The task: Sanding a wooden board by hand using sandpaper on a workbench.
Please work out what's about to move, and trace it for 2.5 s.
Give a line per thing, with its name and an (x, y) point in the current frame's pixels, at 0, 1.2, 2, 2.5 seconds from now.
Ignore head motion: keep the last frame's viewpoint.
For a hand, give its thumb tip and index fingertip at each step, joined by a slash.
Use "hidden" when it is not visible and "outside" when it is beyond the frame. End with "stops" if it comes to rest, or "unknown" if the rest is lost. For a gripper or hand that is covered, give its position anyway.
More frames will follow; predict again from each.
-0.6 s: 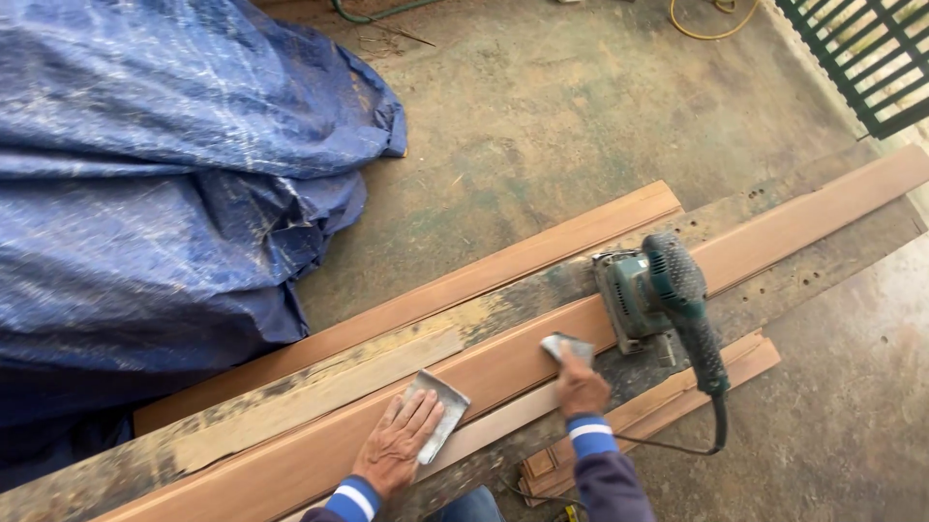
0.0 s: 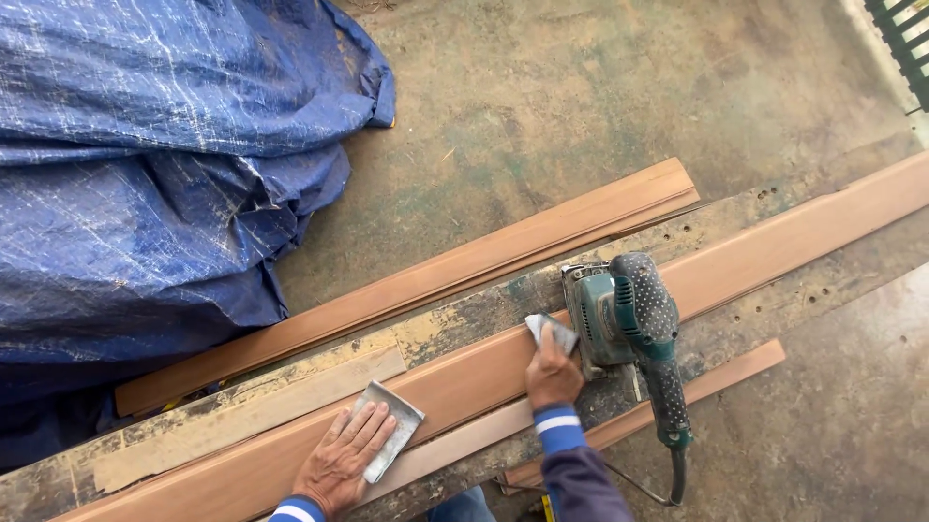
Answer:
small folded gray sandpaper: (550, 332) (517, 384) (452, 417) (446, 379)
large folded gray sandpaper: (385, 429) (386, 430) (381, 428) (301, 476)
left hand: (376, 457)/(390, 417) (380, 457)/(392, 417) (379, 458)/(389, 416) (288, 510)/(307, 461)
right hand: (540, 348)/(545, 329) (523, 396)/(522, 369) (463, 432)/(458, 405) (446, 400)/(445, 378)

